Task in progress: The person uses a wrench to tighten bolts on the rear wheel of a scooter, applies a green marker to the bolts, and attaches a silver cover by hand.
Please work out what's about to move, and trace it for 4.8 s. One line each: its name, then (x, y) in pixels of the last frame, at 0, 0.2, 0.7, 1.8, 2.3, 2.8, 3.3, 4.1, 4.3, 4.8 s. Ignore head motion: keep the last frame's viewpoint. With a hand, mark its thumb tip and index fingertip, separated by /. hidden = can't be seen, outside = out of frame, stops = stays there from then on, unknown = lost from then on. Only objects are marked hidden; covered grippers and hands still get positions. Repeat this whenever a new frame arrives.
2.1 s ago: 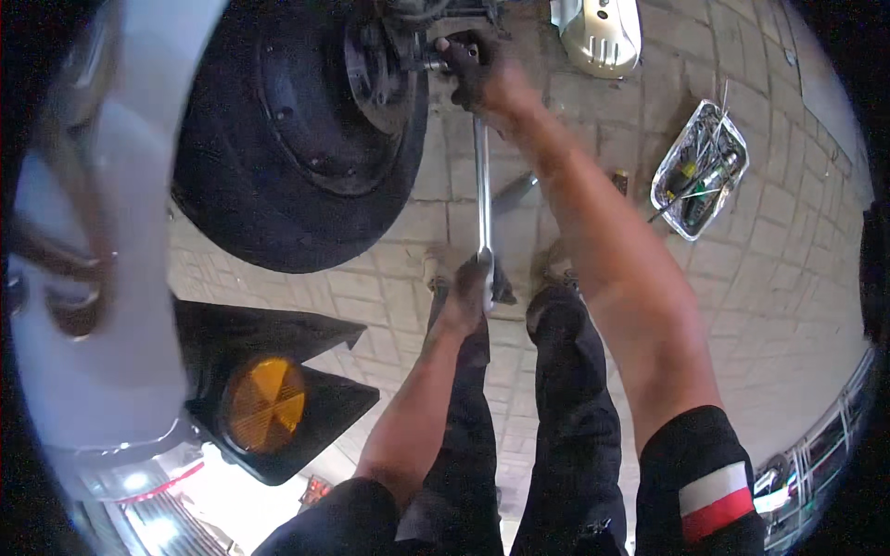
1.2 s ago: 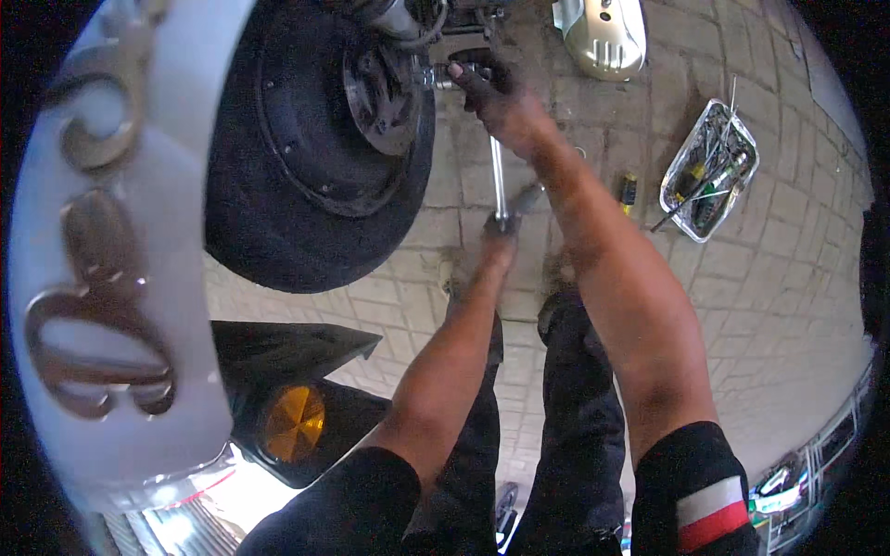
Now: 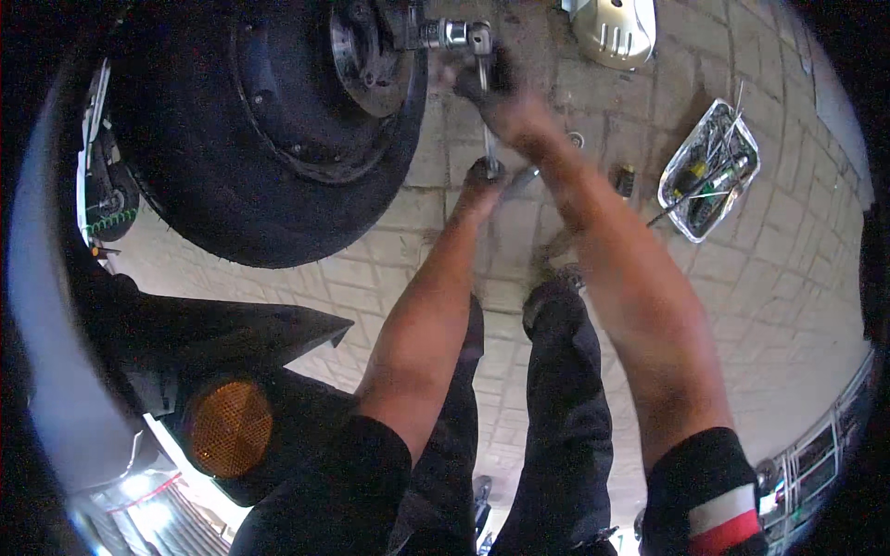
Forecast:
long chrome breaker bar with socket: (488, 118) (521, 106) (490, 97) (494, 102) (503, 129) (510, 135) (509, 142) (622, 142) (598, 155) (605, 156)
left hand: (518, 170)/(507, 166) (518, 177)/(514, 162) (246, 444)/(243, 432) unknown
right hand: (456, 83)/(480, 60) (485, 158)/(504, 143) (487, 149)/(500, 160) (492, 181)/(507, 184) (485, 214)/(502, 215) (486, 233)/(503, 240) (498, 241)/(511, 246) (659, 220)/(659, 212) (617, 199)/(618, 189) outside

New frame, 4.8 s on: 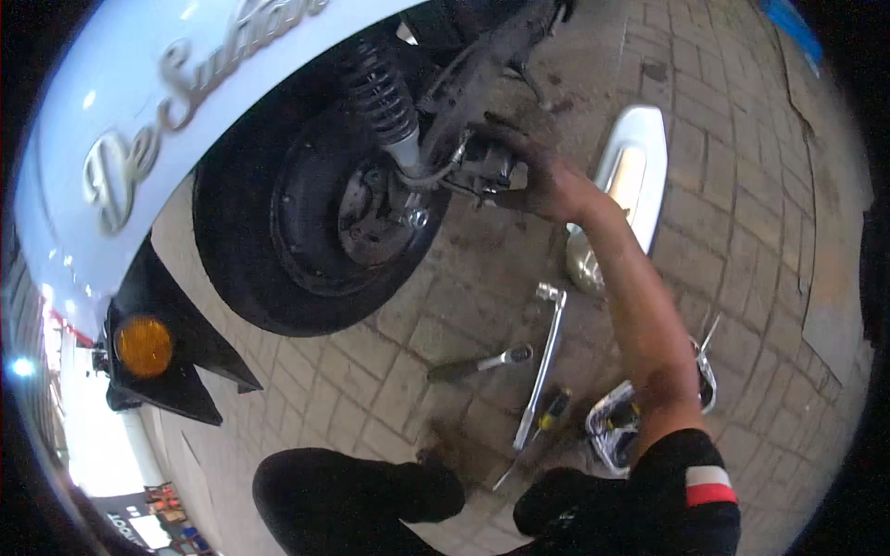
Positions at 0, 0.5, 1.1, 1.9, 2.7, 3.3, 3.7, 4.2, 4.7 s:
black brake caliper: (485, 161) (491, 212) (450, 233) (351, 250) (361, 259) (331, 221) (343, 217) (335, 211) (351, 228)
left hand: (292, 357)/(290, 332) (254, 378)/(251, 351) (400, 207)/(453, 173) (323, 192)/(363, 164) (337, 194)/(363, 165) (366, 202)/(359, 178) (341, 211)/(339, 177) (361, 189)/(364, 158) (367, 205)/(375, 167)
right hand: (500, 185)/(495, 115) (476, 197)/(483, 159) (467, 157)/(457, 166) (431, 190)/(407, 153) (360, 209)/(346, 144) (344, 200)/(328, 154) (385, 177)/(364, 149) (363, 188)/(330, 171) (360, 203)/(341, 170)

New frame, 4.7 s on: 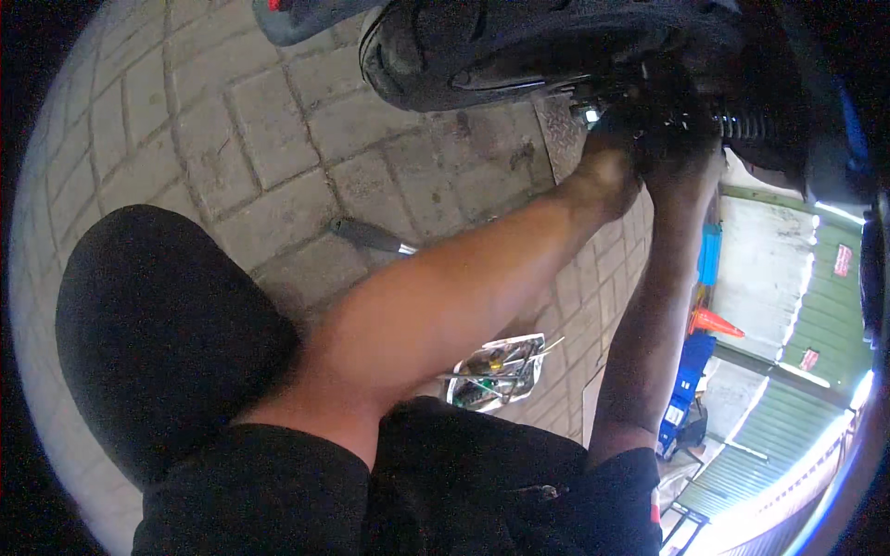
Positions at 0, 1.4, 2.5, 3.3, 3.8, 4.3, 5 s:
black brake caliper: (651, 111) (651, 99) (629, 80) (622, 79) stops
small metal bolt: hidden (599, 233) (665, 138) (641, 108) (648, 87) (646, 83) (641, 80)
left hand: (638, 100)/(660, 99) (664, 96)/(675, 66) (669, 99)/(652, 41) (659, 98)/(640, 38) (659, 95)/(646, 37) (667, 99)/(645, 48) (660, 93)/(639, 50)
right hand: (651, 103)/(671, 82) (592, 223)/(594, 221) (665, 161)/(664, 143) (635, 136)/(641, 113) (633, 123)/(641, 100) (632, 113)/(647, 96) (622, 114)/(636, 91)

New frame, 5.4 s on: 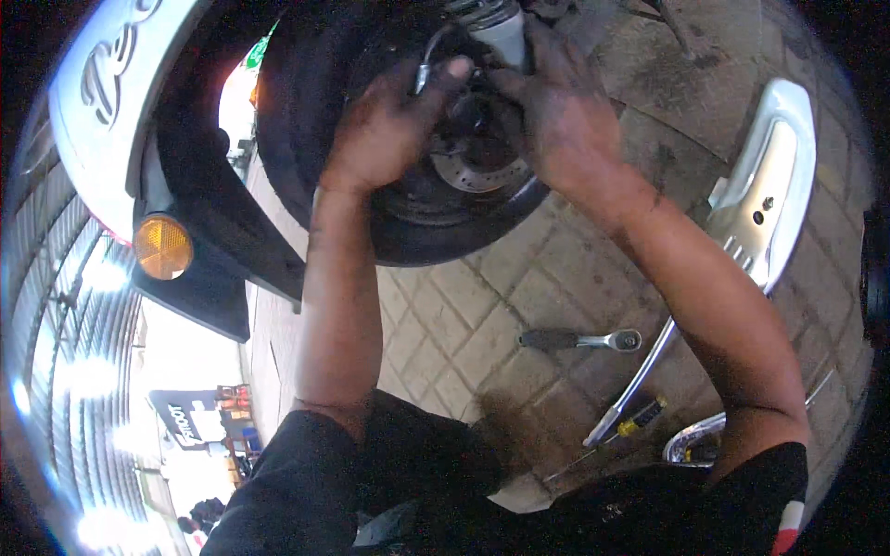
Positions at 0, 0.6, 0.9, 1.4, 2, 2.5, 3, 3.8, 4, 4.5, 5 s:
black brake caliper: (470, 110) (471, 108) (466, 108) (454, 109) (462, 108) (465, 108) (459, 121) (454, 126) stops
small metal bolt: (766, 203) (766, 203) (766, 203) (766, 203) (766, 203) (766, 203) (765, 198) (491, 166) (469, 156) (455, 154) (445, 144)
left hand: (458, 65)/(437, 71) (456, 69)/(437, 66) (456, 63)/(439, 65) (452, 63)/(432, 60) (450, 63)/(430, 63) (449, 69)/(425, 55) (468, 81)/(434, 82) (240, 131)/(309, 37) (251, 129)/(297, 59) (258, 136)/(313, 64) (243, 153)/(306, 82)
right hand: (504, 98)/(489, 56) (508, 93)/(507, 64) (508, 95)/(495, 68) (500, 95)/(485, 70) (501, 102)/(487, 69) (527, 105)/(514, 76) (759, 202)/(759, 189) (530, 206)/(534, 183) (487, 177)/(497, 151) (486, 172)/(490, 152) (473, 164)/(480, 146)

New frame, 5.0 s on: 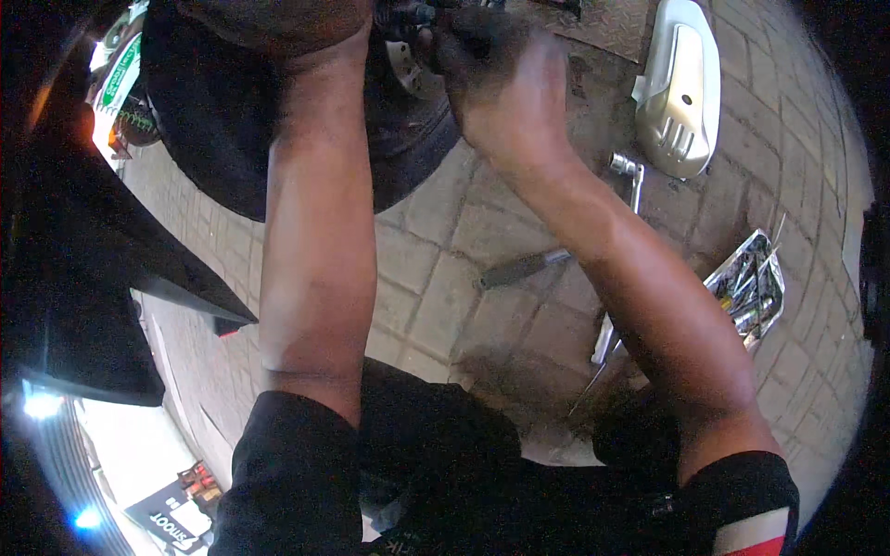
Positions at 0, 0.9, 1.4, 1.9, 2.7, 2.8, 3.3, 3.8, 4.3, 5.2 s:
yellow and black screwdriver: (631, 330) (631, 330) (631, 330) (631, 330) (631, 330) (629, 335) (749, 251) (712, 324) (693, 338) (693, 338)
socket wrench with green band: hidden hidden hidden hidden (742, 308) (752, 319) (798, 303) (752, 191) (553, 71) (554, 43)
right hand: (448, 37)/(444, 26) (428, 38)/(438, 28) (421, 37)/(420, 25) (575, 196)/(575, 178) (746, 300)/(746, 304) (758, 317)/(758, 317) (814, 305)/(809, 304) (764, 213)/(761, 195) (577, 98)/(571, 65) (605, 44)/(588, 70)

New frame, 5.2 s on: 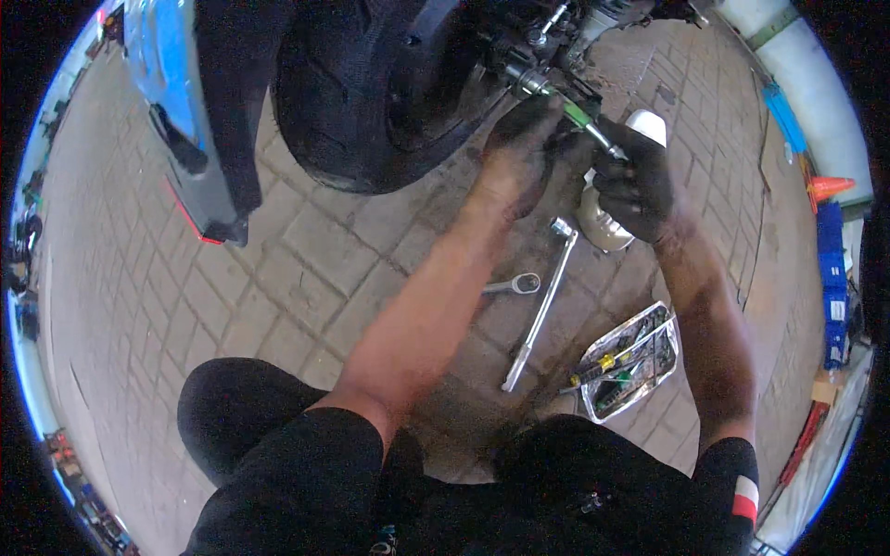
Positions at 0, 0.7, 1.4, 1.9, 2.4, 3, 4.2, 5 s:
socket wrench with green band: (581, 120) (575, 118) (571, 117) (571, 112) (576, 105) (552, 106) (600, 132) (587, 72)
left hand: (560, 104)/(566, 106) (568, 108)/(572, 114) (565, 97)/(564, 89) (563, 98)/(548, 79) (572, 90)/(559, 77) (549, 100)/(536, 86) (586, 112)/(594, 121) (580, 67)/(589, 67)
right hand: (610, 133)/(592, 146) (592, 149)/(605, 124) (596, 129)/(596, 129) (589, 126)/(590, 111) (596, 139)/(592, 106) (569, 140)/(578, 113) (615, 164)/(613, 143) (604, 91)/(596, 77)

